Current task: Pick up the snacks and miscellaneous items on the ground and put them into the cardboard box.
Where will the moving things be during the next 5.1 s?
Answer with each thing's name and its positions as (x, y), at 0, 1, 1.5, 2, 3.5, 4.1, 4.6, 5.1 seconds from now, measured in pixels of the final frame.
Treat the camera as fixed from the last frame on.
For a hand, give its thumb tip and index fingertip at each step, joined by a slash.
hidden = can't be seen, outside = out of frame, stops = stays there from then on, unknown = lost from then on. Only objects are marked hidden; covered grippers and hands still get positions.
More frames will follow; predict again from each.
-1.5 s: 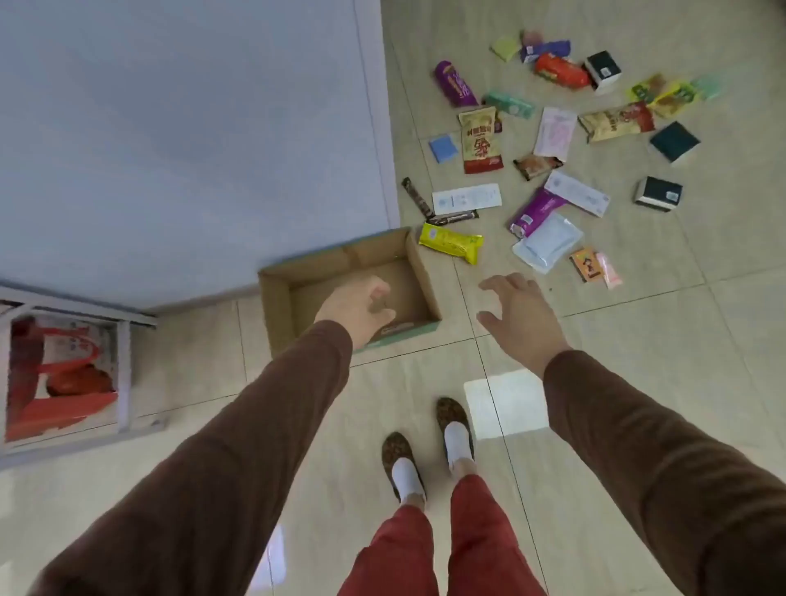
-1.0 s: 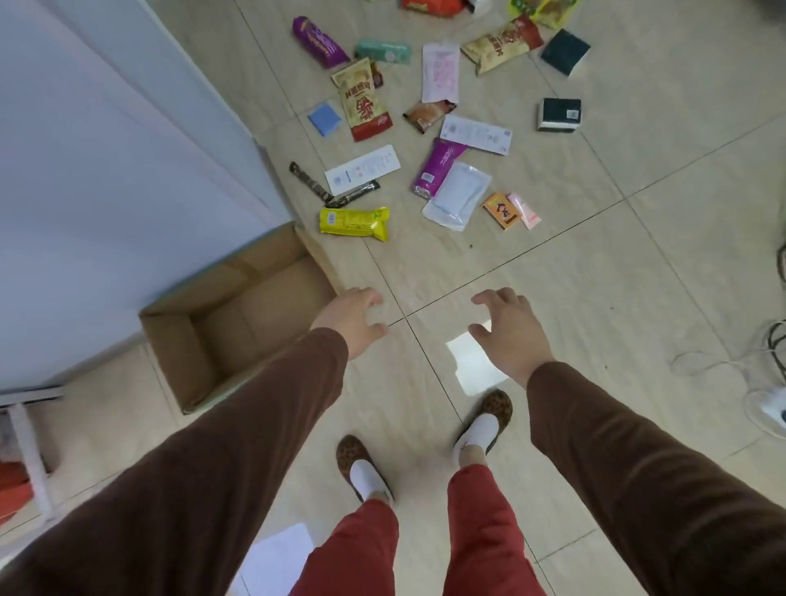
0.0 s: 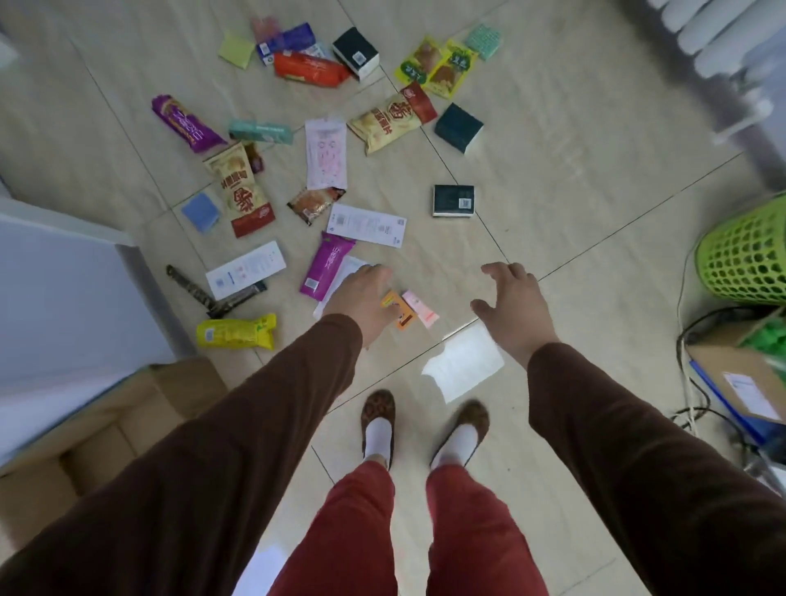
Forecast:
green scouring sponge: (483, 41) (483, 41) (483, 41) (483, 41) (456, 67) (455, 88) (373, 51) (358, 74)
yellow snack pouch: (452, 69) (452, 69) (452, 69) (452, 69) (455, 119) (470, 131) (406, 112) (389, 112)
yellow snack pouch: (420, 63) (420, 63) (420, 63) (420, 63) (438, 82) (439, 94) (379, 66) (360, 74)
dark green tissue pack: (458, 128) (458, 128) (458, 128) (458, 128) (458, 128) (449, 130) (393, 115) (378, 119)
dark green tissue pack: (356, 53) (356, 53) (356, 53) (356, 53) (356, 53) (356, 53) (356, 53) (345, 40)
cream and red chip bag: (392, 118) (392, 118) (392, 118) (392, 118) (392, 118) (392, 118) (392, 118) (374, 128)
left hand: (395, 305)/(385, 281) (516, 69)/(492, 60) (498, 4)/(477, 5) (478, 34)/(456, 33) (457, 91)/(458, 115) (468, 117)/(453, 137) (406, 92)/(403, 113) (388, 93)/(383, 121)
right hand: (479, 302)/(487, 269) (580, 22)/(574, 2) outside outside (455, 63)/(447, 61) (450, 86)/(439, 75) (370, 47)/(374, 48) (351, 67)/(362, 54)

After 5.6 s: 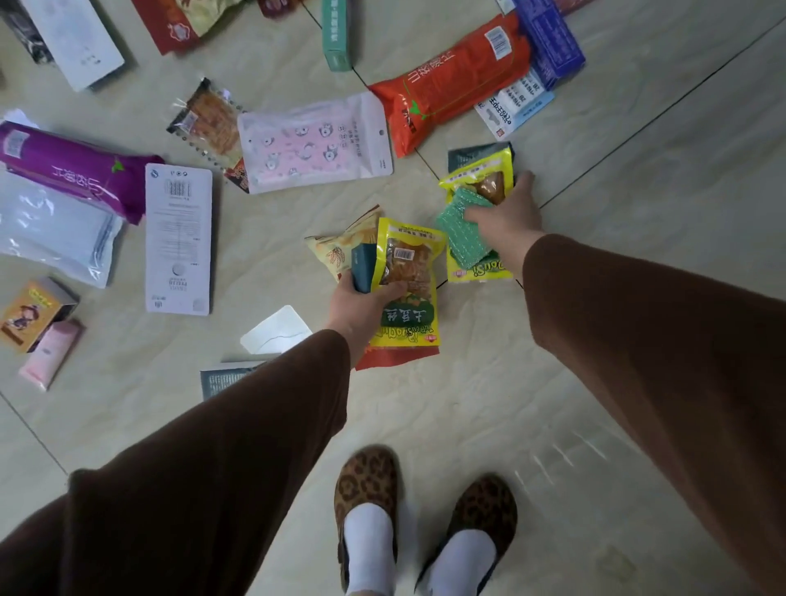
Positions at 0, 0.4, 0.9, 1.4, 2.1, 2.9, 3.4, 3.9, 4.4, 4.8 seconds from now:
green scouring sponge: (467, 226) (467, 323) (291, 439) outside outside outside outside outside outside outside
yellow snack pouch: (407, 283) (369, 361) (122, 512) outside outside outside outside outside outside outside
yellow snack pouch: (483, 209) (496, 315) (319, 418) outside outside outside outside outside outside outside
dark green tissue pack: (364, 265) (308, 348) outside outside outside outside outside outside outside outside
dark green tissue pack: (476, 157) (479, 245) (231, 337) outside outside outside outside outside outside outside
cream and red chip bag: (349, 256) (278, 340) outside outside outside outside outside outside outside outside
left hand: (404, 288)/(381, 276) (351, 387)/(328, 364) outside outside outside outside outside outside outside outside
right hand: (468, 211)/(503, 188) (461, 321)/(469, 308) (186, 510)/(212, 453) outside outside unknown

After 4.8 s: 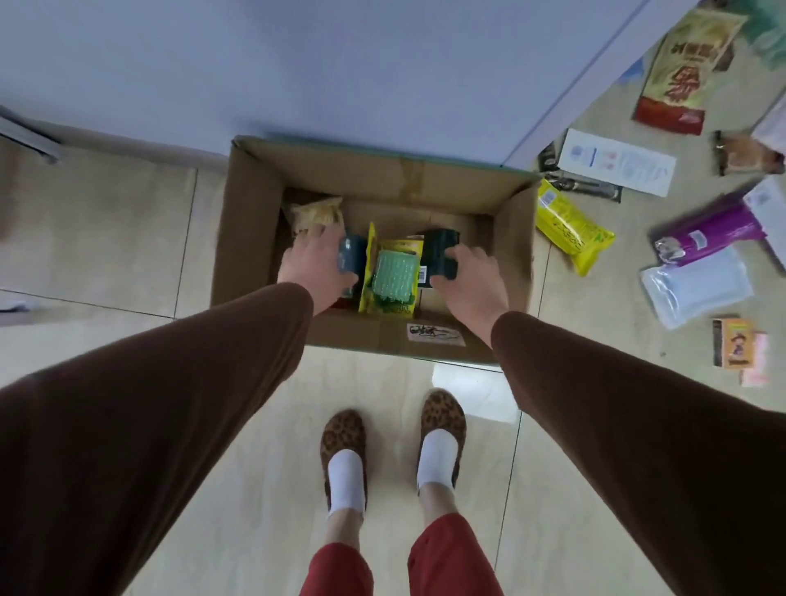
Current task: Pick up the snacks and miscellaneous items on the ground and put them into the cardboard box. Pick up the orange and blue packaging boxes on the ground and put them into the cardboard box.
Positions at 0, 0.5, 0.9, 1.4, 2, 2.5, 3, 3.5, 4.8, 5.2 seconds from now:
dark green tissue pack: (351, 258) (359, 264) (365, 268) (365, 268) (365, 268) hidden hidden hidden hidden hidden
dark green tissue pack: (438, 257) (463, 266) (463, 266) (463, 266) hidden hidden hidden hidden hidden hidden
cream and red chip bag: (316, 219) (317, 242) (317, 242) (317, 242) (317, 242) hidden hidden hidden hidden hidden
left hand: (352, 277)/(339, 238) (452, 316)/(447, 262) (640, 430)/(641, 363) outside outside outside outside outside outside outside
right hand: (436, 275)/(450, 250) (536, 339)/(558, 294) (727, 474)/(757, 424) outside outside outside outside outside outside outside

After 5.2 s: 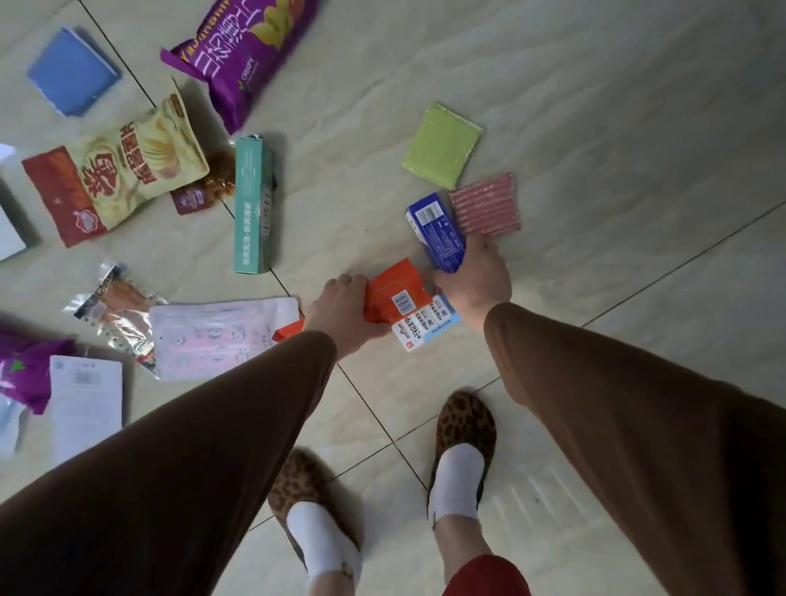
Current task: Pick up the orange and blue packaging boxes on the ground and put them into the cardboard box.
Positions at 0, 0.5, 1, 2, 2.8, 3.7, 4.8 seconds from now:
orange snack packet: (375, 301) (431, 326) (421, 354) (417, 346) (341, 352) outside outside
long blue box: (437, 234) (466, 209) (467, 207) (455, 189) (401, 233) outside outside
small light blue and white packet: (425, 321) (433, 294) (438, 307) (424, 306) (320, 313) outside outside
pink scouring sponge: (486, 205) (497, 185) (481, 180) (446, 211) (405, 266) outside outside
yellow-green scouring sponge: (442, 145) (442, 145) (442, 145) (442, 145) (422, 198) outside outside
left hand: (391, 327)/(369, 292) (453, 350)/(426, 300) (445, 369)/(445, 321) (439, 366)/(434, 317) (366, 358)/(334, 321) outside outside
right hand: (433, 275)/(461, 250) (464, 232)/(488, 219) (452, 232)/(489, 188) (432, 212)/(462, 178) (371, 253)/(394, 236) outside outside

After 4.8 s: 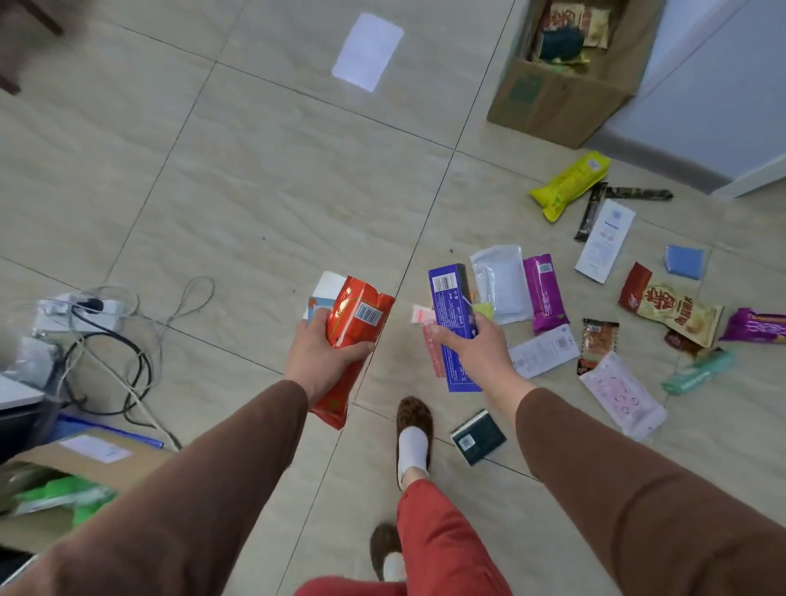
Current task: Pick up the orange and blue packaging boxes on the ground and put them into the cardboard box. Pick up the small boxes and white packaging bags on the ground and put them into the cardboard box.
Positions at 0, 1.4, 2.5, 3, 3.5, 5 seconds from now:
orange snack packet: (349, 344) (396, 16) (580, 11) (584, 20) (574, 14) (574, 14)
long blue box: (456, 327) (469, 49) (576, 56) (561, 61) stops
small light blue and white packet: (319, 307) outside outside hidden hidden hidden
pink scouring sponge: (434, 349) (440, 65) (549, 55) (586, 80) stops
yellow-green scouring sponge: (484, 311) (500, 29) (589, 66) (569, 74) (564, 79) (564, 79)
left hand: (374, 343)/(339, 316) outside outside outside outside (479, 248)/(502, 265)
right hand: (430, 325)/(450, 318) outside outside/(604, 1) outside/(596, 28) outside (448, 303)/(461, 326)

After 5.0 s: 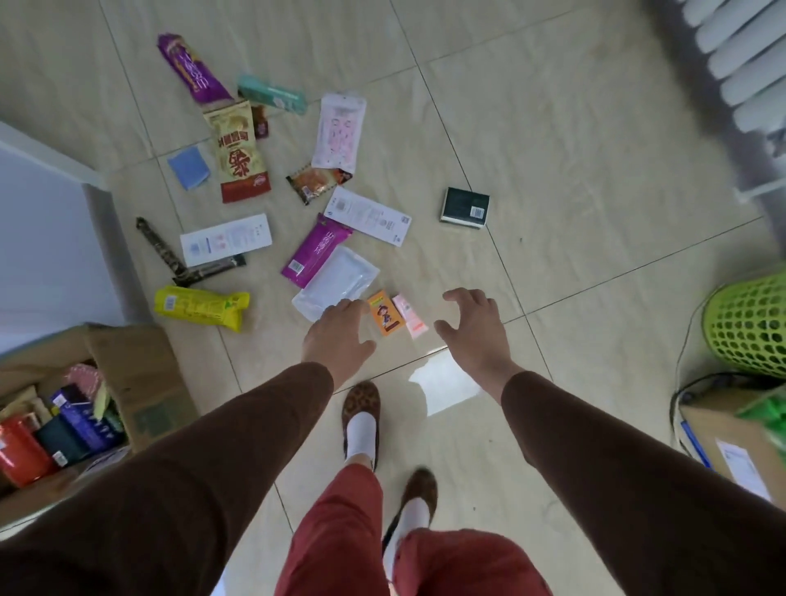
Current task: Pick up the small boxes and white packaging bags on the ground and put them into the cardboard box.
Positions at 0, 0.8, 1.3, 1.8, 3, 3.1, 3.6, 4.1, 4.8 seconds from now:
dark green tissue pack: (464, 206) (464, 206) (464, 206) (460, 216) (449, 226) (449, 226) (449, 225) (442, 220) (443, 219)
small orange box: (384, 312) (384, 312) (384, 312) (379, 306) (416, 281) (417, 280) (408, 277) (401, 271) (400, 268)
small pink tube: (409, 316) (409, 316) (409, 316) (409, 316) (427, 286) (427, 285) (419, 282) (414, 271) (411, 270)
left hand: (373, 339)/(366, 307) (461, 256)/(439, 239) (412, 297)/(385, 295) (419, 301)/(364, 303) (431, 296)/(403, 276) (435, 289)/(403, 275) (423, 287)/(400, 279) (416, 278)/(391, 274) (415, 274)/(402, 277)
right hand: (442, 322)/(446, 296) (512, 200)/(507, 182) (469, 203)/(469, 180) (461, 223)/(460, 198) (450, 234)/(449, 210) (450, 234)/(449, 210) (449, 233)/(449, 211) (442, 226)/(442, 206) (442, 225)/(443, 207)

